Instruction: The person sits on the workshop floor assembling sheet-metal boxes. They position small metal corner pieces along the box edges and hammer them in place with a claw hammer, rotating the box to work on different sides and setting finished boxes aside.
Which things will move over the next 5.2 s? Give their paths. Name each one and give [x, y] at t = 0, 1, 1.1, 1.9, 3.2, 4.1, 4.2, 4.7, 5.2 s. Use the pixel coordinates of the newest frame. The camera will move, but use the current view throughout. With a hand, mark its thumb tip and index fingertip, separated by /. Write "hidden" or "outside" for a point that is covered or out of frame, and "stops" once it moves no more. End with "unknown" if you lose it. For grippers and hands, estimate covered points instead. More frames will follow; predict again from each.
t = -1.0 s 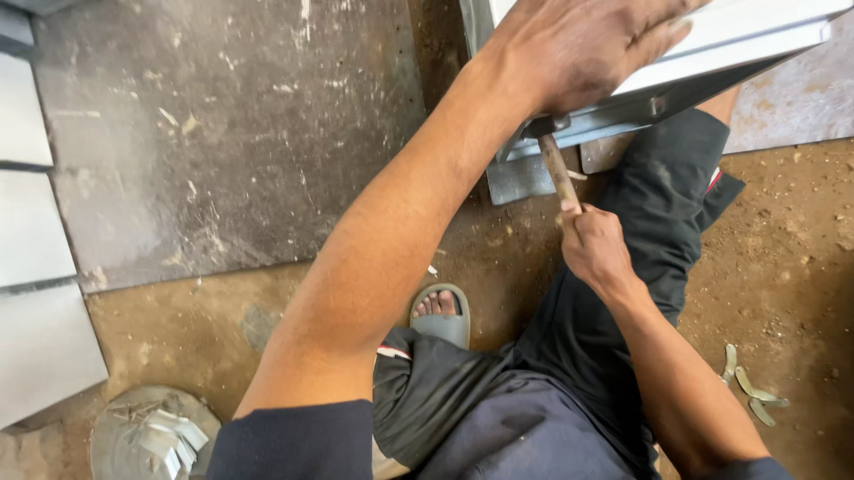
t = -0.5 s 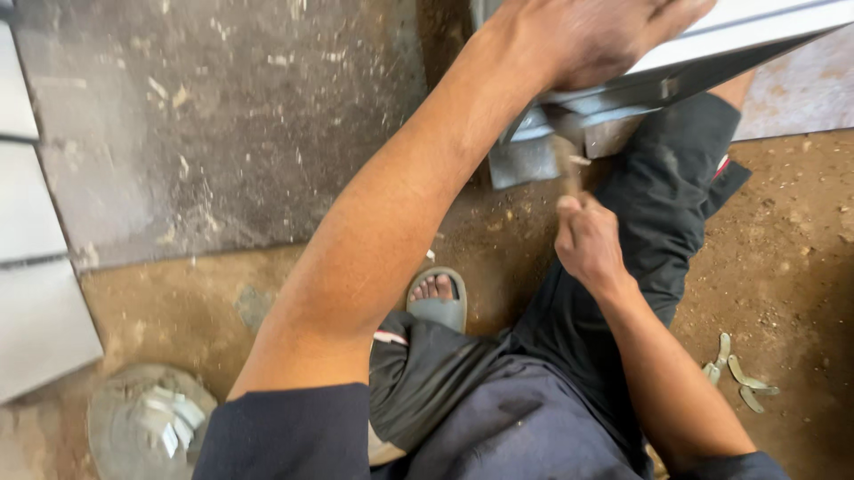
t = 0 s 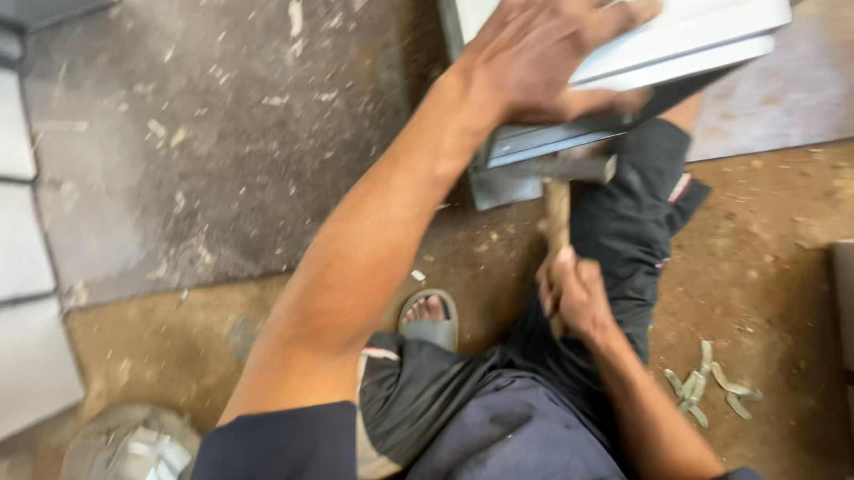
open sheet-metal box: [614, 67] [289, 129] [285, 129] [260, 220] [260, 220] [260, 220] [260, 220] [260, 220] [258, 157]
wooden-handled hammer: [558, 224] [523, 282] [520, 284] [517, 285] [520, 313] stops
L-shaped metal corner piece: hidden hidden hidden hidden [292, 372] [419, 267] [438, 252] [459, 199] [396, 155]
left hand: [611, 118]/[643, 9] [187, 168]/[180, 148] [191, 168]/[180, 148] [195, 250]/[189, 199] [288, 363]/[276, 358] [415, 292]/[409, 289] [430, 279]/[423, 274] [420, 252]/[412, 214] [391, 186]/[401, 132]
right hand: [561, 250]/[545, 279] [489, 291]/[507, 301] [489, 293]/[508, 303] [491, 295]/[510, 306] [563, 272]/[578, 263] [479, 274]/[473, 265] [468, 254]/[457, 251] [465, 207]/[464, 198] [405, 150]/[407, 151]

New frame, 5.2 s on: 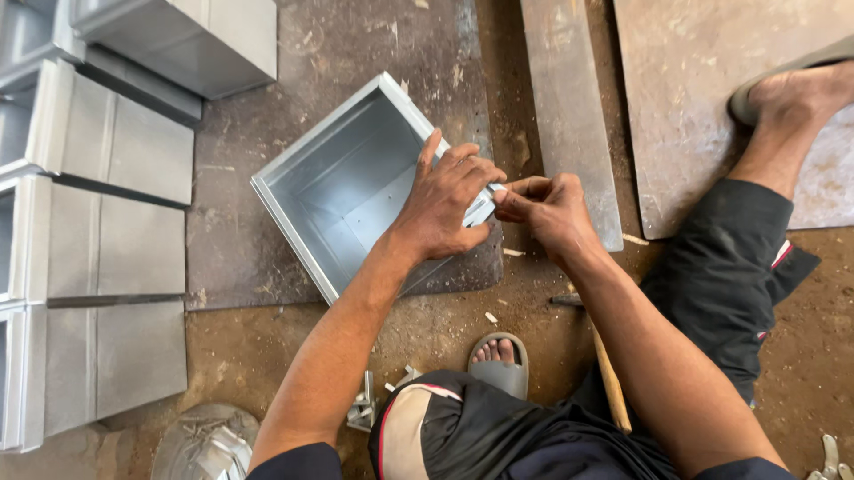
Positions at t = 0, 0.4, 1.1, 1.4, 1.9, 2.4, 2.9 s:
wooden-handled hammer: [604, 360] [604, 360] [600, 231] [550, 236] [509, 256] [522, 256] [500, 261]
left hand: [481, 226]/[495, 178] [476, 219]/[494, 180] [477, 218]/[491, 142] [477, 221]/[492, 145] [477, 221]/[488, 149] stops
right hand: [496, 194]/[497, 196] [552, 269]/[567, 253] [591, 240]/[577, 279] [553, 242]/[543, 280] [530, 255]/[522, 293] [526, 261]/[506, 298] [512, 262]/[497, 300]

